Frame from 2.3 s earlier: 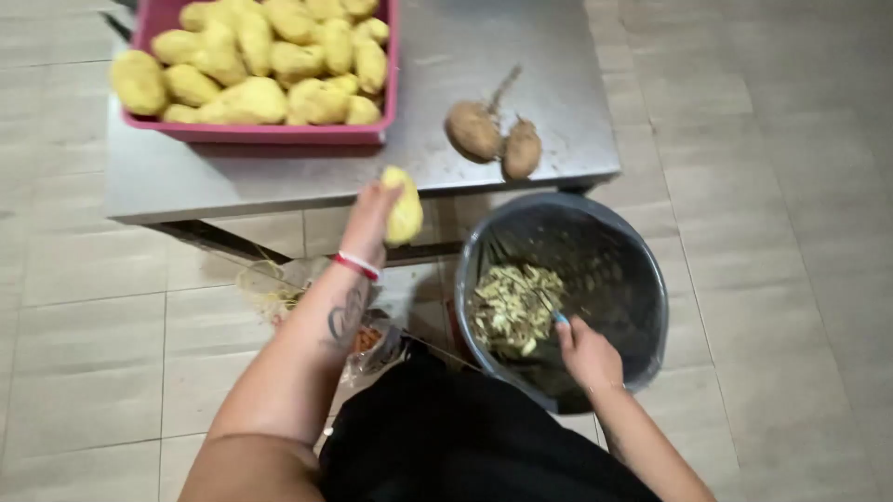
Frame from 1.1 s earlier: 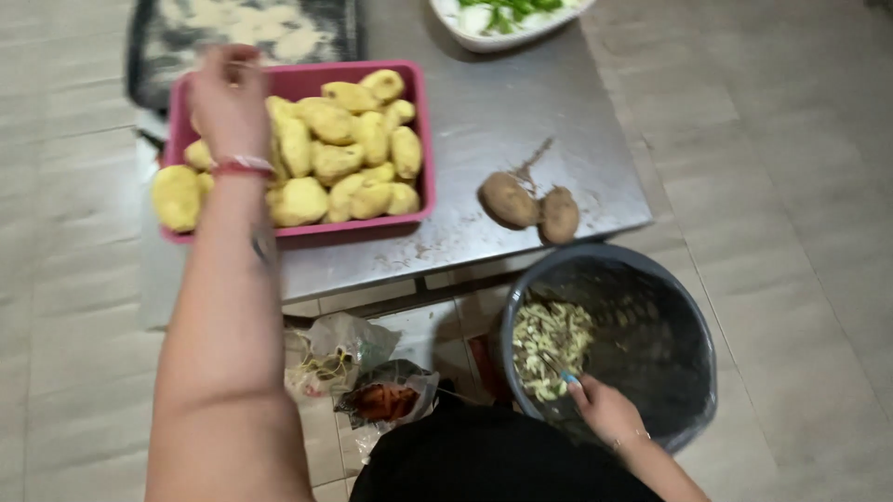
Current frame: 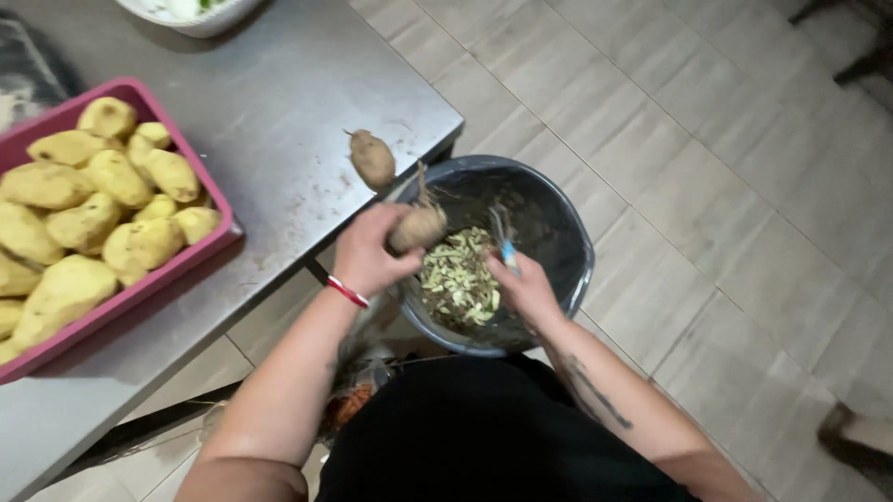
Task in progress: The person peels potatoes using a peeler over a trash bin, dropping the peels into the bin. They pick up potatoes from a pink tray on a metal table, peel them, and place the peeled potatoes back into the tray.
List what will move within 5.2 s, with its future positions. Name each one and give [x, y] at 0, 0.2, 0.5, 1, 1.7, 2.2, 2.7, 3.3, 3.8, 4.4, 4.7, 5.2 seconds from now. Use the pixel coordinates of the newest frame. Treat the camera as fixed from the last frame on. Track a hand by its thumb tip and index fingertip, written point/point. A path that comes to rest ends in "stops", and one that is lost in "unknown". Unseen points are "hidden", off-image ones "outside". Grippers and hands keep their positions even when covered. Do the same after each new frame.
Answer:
large oval potato: [417, 229] [458, 258] [474, 258] [484, 248] [450, 249] [450, 251] [449, 262] [437, 256] [436, 256] [436, 252] [434, 252] [440, 258]
blue-handled vegetable peeler: [507, 251] [500, 232] [524, 235] [554, 230] [500, 239] [489, 244] [506, 235] [509, 235] [486, 262] [479, 272] [477, 276] [480, 284]
left hand: [424, 256]/[413, 209] [463, 286]/[460, 242] [482, 283]/[475, 244] [504, 268]/[485, 247] [457, 232]/[454, 231] [451, 226]/[447, 232] [469, 256]/[456, 246] [447, 242]/[436, 243] [436, 226]/[429, 245] [434, 225]/[435, 246] [429, 223]/[445, 251] [438, 233]/[450, 260]
right hand: [487, 256]/[495, 264] [488, 235]/[494, 259] [499, 233]/[509, 257] [524, 228]/[522, 240] [480, 249]/[479, 251] [474, 266]/[485, 270] [479, 248]/[485, 246] [485, 248]/[491, 240] [484, 272]/[487, 279] [478, 282]/[487, 293] [482, 287]/[484, 291] [486, 296]/[488, 297]

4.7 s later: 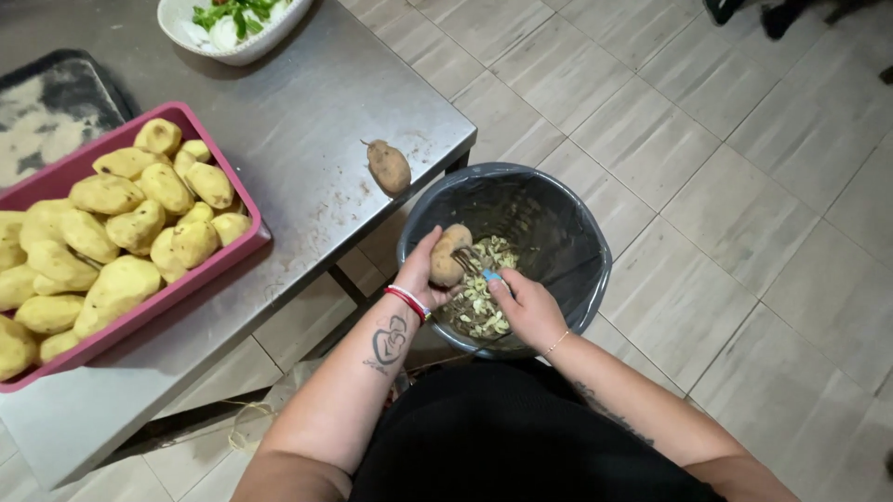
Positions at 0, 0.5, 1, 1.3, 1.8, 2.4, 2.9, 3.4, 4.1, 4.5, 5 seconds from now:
large oval potato: [449, 257] [456, 262] [463, 277] [471, 273] [471, 277] [481, 278] [474, 273] [471, 273] [472, 275] [472, 277] [497, 277]
blue-handled vegetable peeler: [487, 273] [489, 281] [496, 267] [515, 262] [526, 227] [521, 248] [511, 286] [508, 281] [523, 248] [527, 256] [530, 245]
left hand: [441, 224]/[458, 253] [450, 234]/[464, 261] [459, 247]/[470, 273] [466, 243]/[479, 270] [464, 249]/[469, 270] [471, 258]/[491, 275] [461, 249]/[478, 271] [456, 251]/[475, 267] [458, 251]/[476, 269] [459, 253]/[476, 272] [483, 249]/[503, 267]
right hand: [491, 283]/[495, 288] [495, 292]/[498, 294] [502, 277]/[515, 284] [516, 266]/[526, 276] [524, 235]/[526, 245] [521, 252]/[532, 261] [517, 293]/[528, 290] [514, 289]/[527, 287] [529, 253]/[540, 259] [534, 263]/[539, 268] [535, 249]/[546, 255]

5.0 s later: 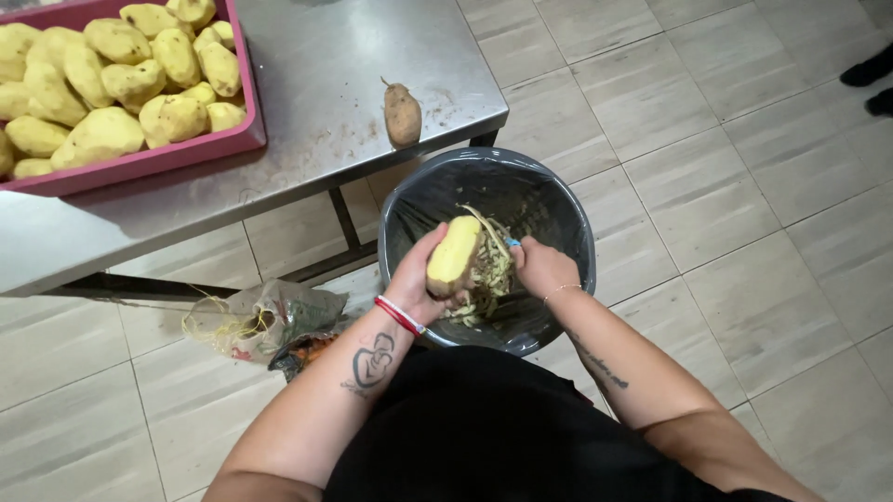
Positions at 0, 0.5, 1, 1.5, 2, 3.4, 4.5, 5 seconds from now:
large oval potato: [453, 257] [441, 256] [443, 262] [446, 262] [438, 264] [435, 260] [437, 255] [457, 275]
blue-handled vegetable peeler: [512, 243] [472, 279] [510, 240] [514, 207] [486, 251] [481, 243] [480, 255] [506, 230]
left hand: [448, 222]/[466, 249] [432, 231]/[445, 249] [435, 234]/[454, 250] [442, 228]/[457, 250] [429, 236]/[446, 257] [423, 228]/[443, 245] [431, 227]/[441, 245] [455, 242]/[474, 259]
right hand: [513, 248]/[525, 259] [474, 287]/[490, 291] [509, 246]/[522, 259] [501, 218]/[510, 228] [488, 260]/[503, 266] [483, 250]/[497, 259] [480, 263]/[497, 263] [504, 236]/[521, 248]

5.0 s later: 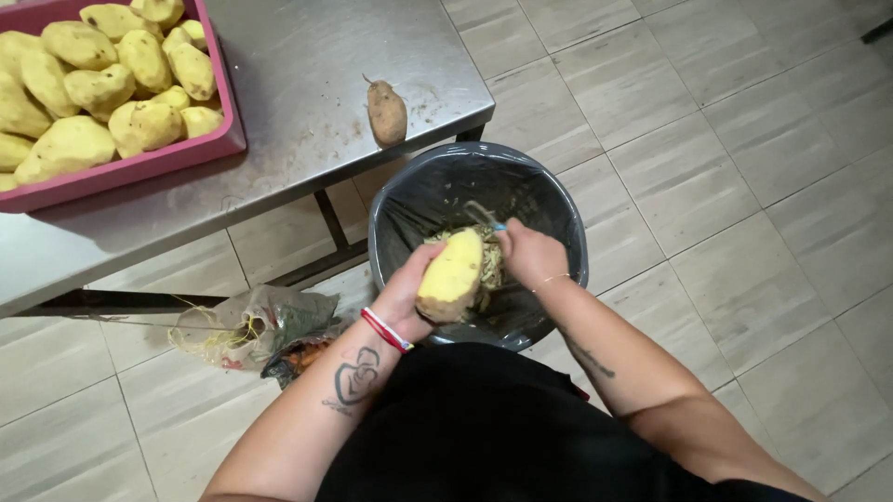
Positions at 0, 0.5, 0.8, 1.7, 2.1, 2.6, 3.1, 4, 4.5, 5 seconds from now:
large oval potato: [452, 275] [449, 267] [433, 260] [447, 271] [438, 263] [435, 264] [419, 261] [436, 266] [426, 261] [443, 276]
blue-handled vegetable peeler: [498, 226] [485, 223] [499, 246] [484, 228] [470, 287] [506, 236] [485, 235] [483, 226] [465, 278] [491, 241]
left hand: [449, 242]/[468, 258] [448, 233]/[452, 247] [422, 227]/[433, 246] [445, 239]/[448, 246] [431, 230]/[441, 249] [431, 227]/[442, 247] [412, 228]/[423, 245] [430, 230]/[436, 239] [410, 225]/[434, 243] [441, 233]/[460, 262]
right hand: [496, 232]/[514, 243] [462, 247]/[478, 245] [499, 258]/[504, 258] [461, 253]/[480, 251] [473, 295]/[484, 294] [504, 244]/[513, 259] [486, 247]/[492, 256] [464, 254]/[480, 249] [471, 290]/[482, 285] [490, 248]/[508, 257]

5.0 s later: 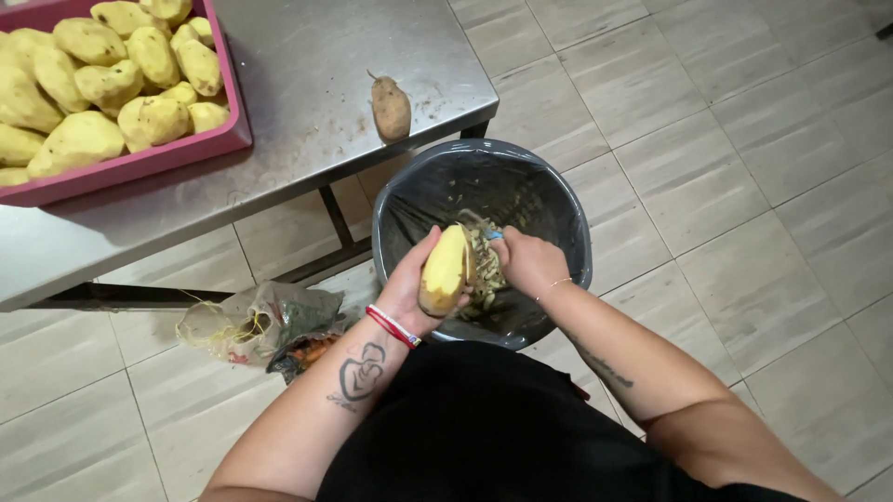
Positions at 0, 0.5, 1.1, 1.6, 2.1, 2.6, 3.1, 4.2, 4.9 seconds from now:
blue-handled vegetable peeler: [494, 236] [486, 225] [487, 239] [487, 222] [475, 257] [491, 233] [489, 243] [495, 241] [502, 239]
left hand: [443, 226]/[463, 256] [440, 226]/[456, 247] [436, 227]/[458, 253] [440, 226]/[456, 241] [435, 222]/[453, 238] [440, 224]/[449, 241] [415, 214]/[450, 241] [435, 225]/[456, 248] [437, 221]/[462, 247]
right hand: [493, 243]/[511, 252] [472, 245]/[487, 242] [490, 249]/[506, 254] [459, 244]/[484, 242] [476, 263]/[492, 270] [477, 251]/[494, 252] [488, 250]/[494, 262] [493, 247]/[509, 258] [499, 248]/[514, 256]

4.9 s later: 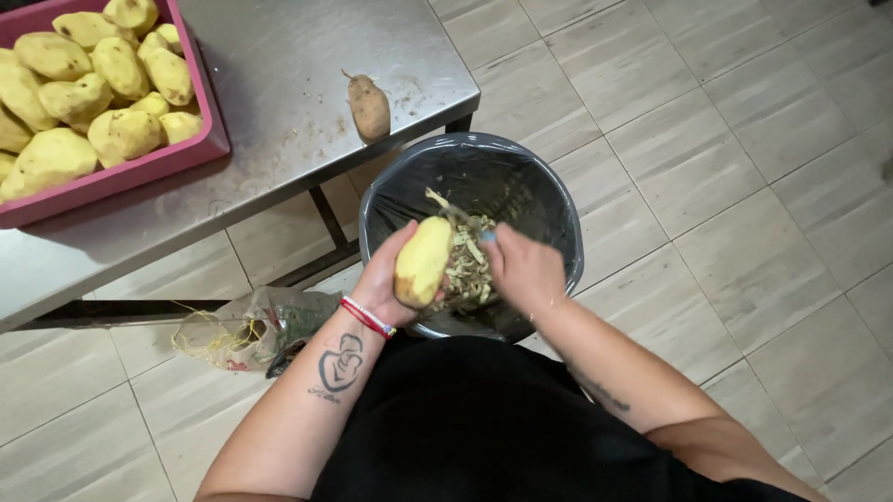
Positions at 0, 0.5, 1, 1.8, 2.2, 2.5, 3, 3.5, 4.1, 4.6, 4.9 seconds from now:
large oval potato: [423, 261] [428, 264] [426, 248] [418, 260] [410, 263] [401, 267] [403, 263] [408, 257] [404, 253] [399, 239] [393, 237]
blue-handled vegetable peeler: [486, 236] [477, 252] [489, 237] [484, 237] [484, 252] [455, 265] [454, 264] [458, 262] [455, 264] [459, 254] [449, 249]
left hand: [417, 222]/[445, 247] [456, 273]/[445, 240] [449, 274]/[427, 227] [422, 283]/[414, 242] [418, 289]/[409, 245] [420, 288]/[419, 244] [418, 290]/[424, 249] [417, 287]/[429, 246] [396, 273]/[412, 235] [404, 260]/[397, 219] [403, 263]/[389, 221]
right hand: [483, 246]/[499, 252] [475, 259]/[488, 261] [492, 246]/[495, 257] [482, 244]/[495, 258] [484, 258]/[487, 272] [460, 263]/[453, 286] [458, 263]/[450, 284] [462, 264]/[453, 284] [452, 273]/[458, 285] [458, 263]/[454, 264] [446, 259]/[451, 264]

